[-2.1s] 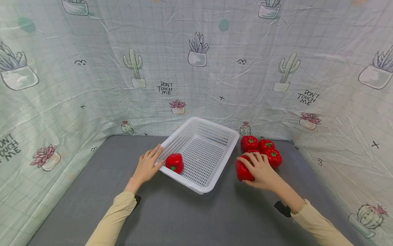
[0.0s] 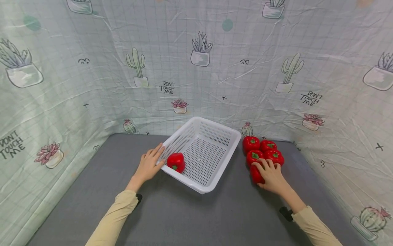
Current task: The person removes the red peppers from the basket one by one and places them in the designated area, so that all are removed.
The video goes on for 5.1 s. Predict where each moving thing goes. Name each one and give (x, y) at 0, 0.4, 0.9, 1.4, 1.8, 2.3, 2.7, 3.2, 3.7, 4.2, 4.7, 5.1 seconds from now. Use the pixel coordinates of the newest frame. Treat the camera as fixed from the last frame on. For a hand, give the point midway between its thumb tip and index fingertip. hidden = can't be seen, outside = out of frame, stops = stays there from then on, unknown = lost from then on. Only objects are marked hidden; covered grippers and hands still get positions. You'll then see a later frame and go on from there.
right hand: (255, 175) (255, 176) (254, 175) (249, 171) (237, 163) (223, 149) (207, 139) (187, 130) (179, 133) (174, 143) (172, 150) (170, 159)

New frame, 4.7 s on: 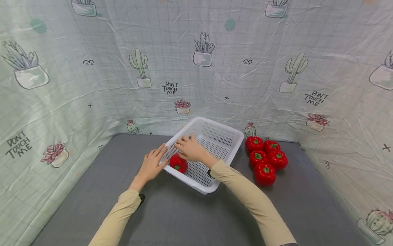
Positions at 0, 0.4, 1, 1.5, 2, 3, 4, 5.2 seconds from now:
red bell pepper: (179, 163) (179, 163) (181, 161) (183, 158) (184, 159) (185, 157) (190, 157) (218, 160)
right hand: (174, 151) (173, 159) (176, 158) (181, 159) (181, 159) (182, 157) (187, 160) (214, 162)

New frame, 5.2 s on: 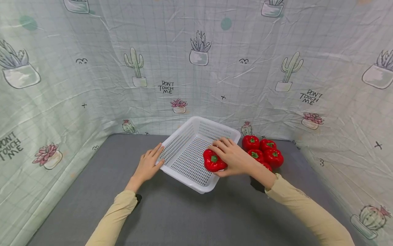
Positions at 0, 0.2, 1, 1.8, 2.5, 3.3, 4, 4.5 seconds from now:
red bell pepper: (215, 160) (219, 160) (245, 164) (274, 166) (290, 166) (284, 171) (282, 173) hidden
right hand: (211, 162) (214, 162) (242, 164) (273, 164) (291, 163) (284, 168) (282, 171) unknown

